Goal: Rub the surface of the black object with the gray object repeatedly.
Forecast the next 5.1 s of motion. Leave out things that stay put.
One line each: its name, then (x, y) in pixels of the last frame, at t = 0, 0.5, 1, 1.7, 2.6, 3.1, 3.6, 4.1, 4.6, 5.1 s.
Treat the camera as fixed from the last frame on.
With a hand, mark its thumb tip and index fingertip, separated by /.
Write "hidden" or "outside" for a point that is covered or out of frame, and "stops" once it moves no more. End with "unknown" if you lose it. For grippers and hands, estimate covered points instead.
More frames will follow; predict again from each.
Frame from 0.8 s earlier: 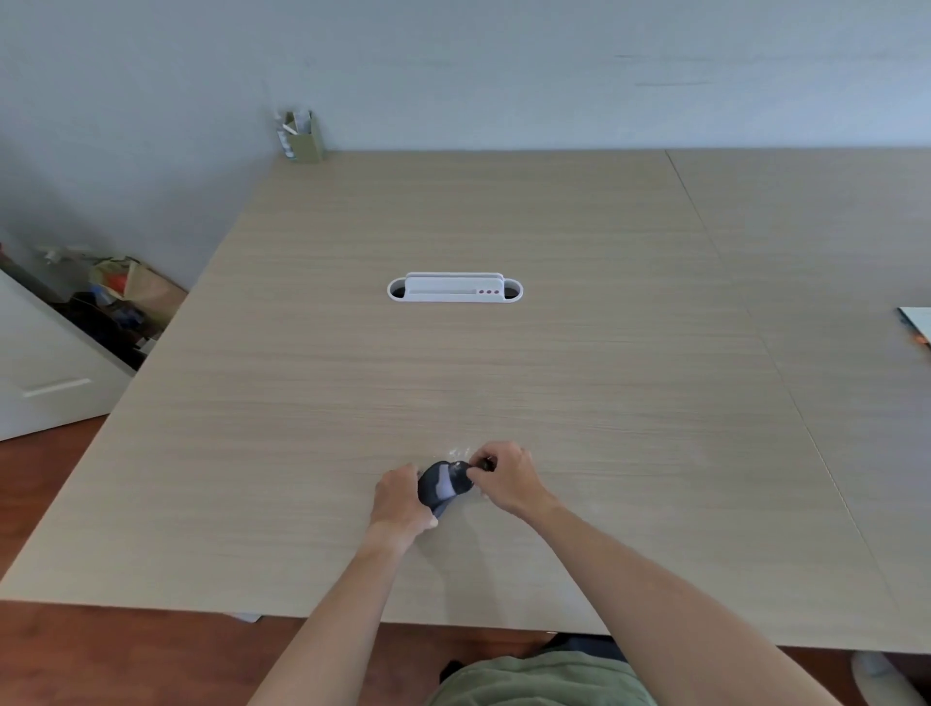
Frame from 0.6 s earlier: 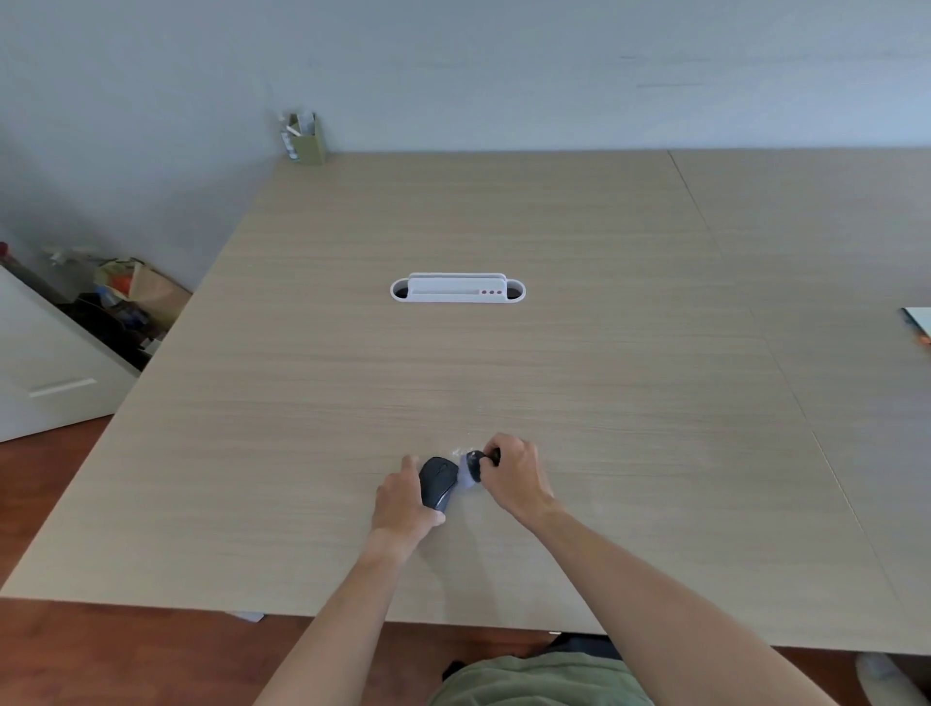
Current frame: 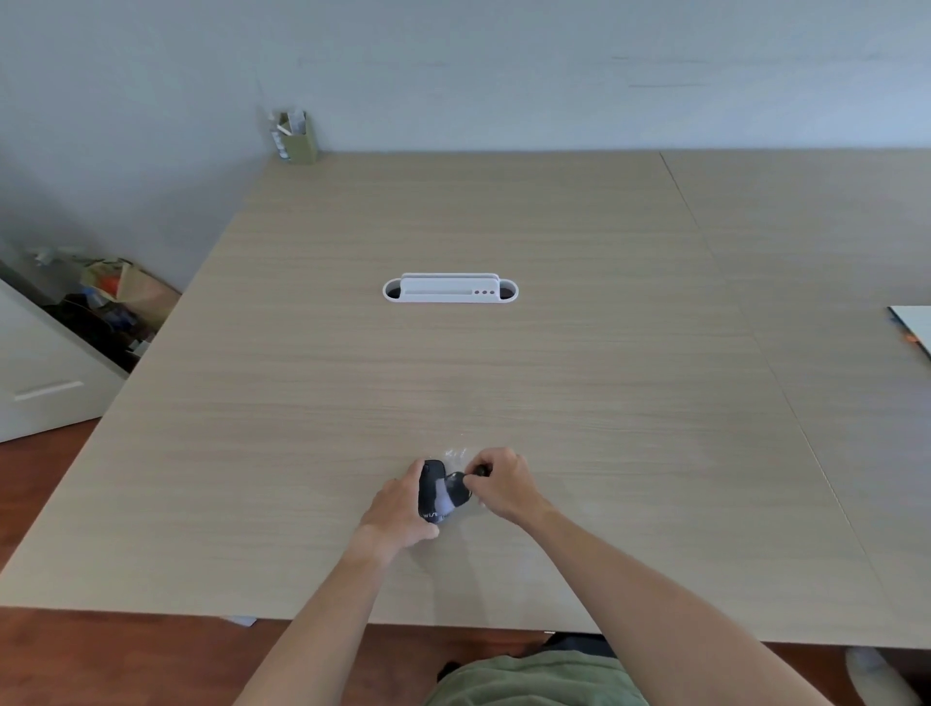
black-handled gray cleaning brush: (458, 488) (472, 475) (463, 493) (461, 486) (471, 478) (464, 485) (463, 458) (445, 467) (477, 464) (493, 478)
left hand: (437, 532)/(424, 459) (452, 532)/(425, 474) (448, 536)/(425, 483) (447, 535)/(422, 482) (476, 517)/(430, 473) (456, 506)/(424, 466) (452, 527)/(413, 462) (456, 532)/(420, 468) (470, 519)/(435, 489) (457, 529)/(439, 473)
right hand: (478, 482)/(469, 485) (494, 471)/(485, 475) (478, 484)/(470, 487) (478, 481)/(477, 481) (488, 473)/(485, 475) (477, 479)/(475, 481) (480, 457)/(476, 462) (463, 464)/(460, 467) (490, 465)/(492, 471) (498, 481)/(503, 486)

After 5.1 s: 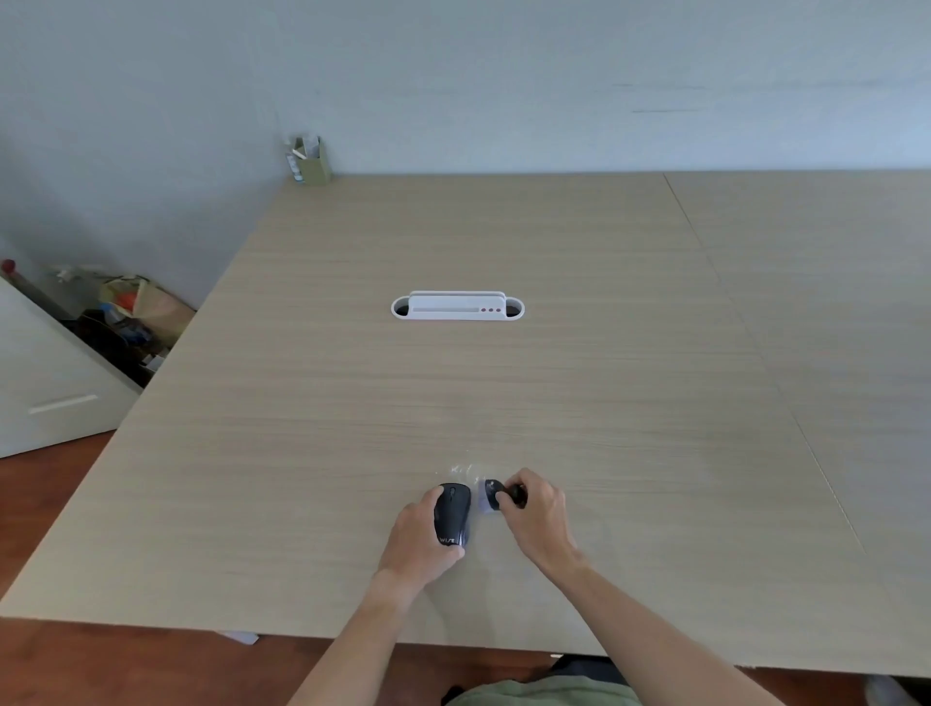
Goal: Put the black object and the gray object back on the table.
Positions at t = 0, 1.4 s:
right hand: (503, 498)/(508, 503) (511, 544)/(505, 492)

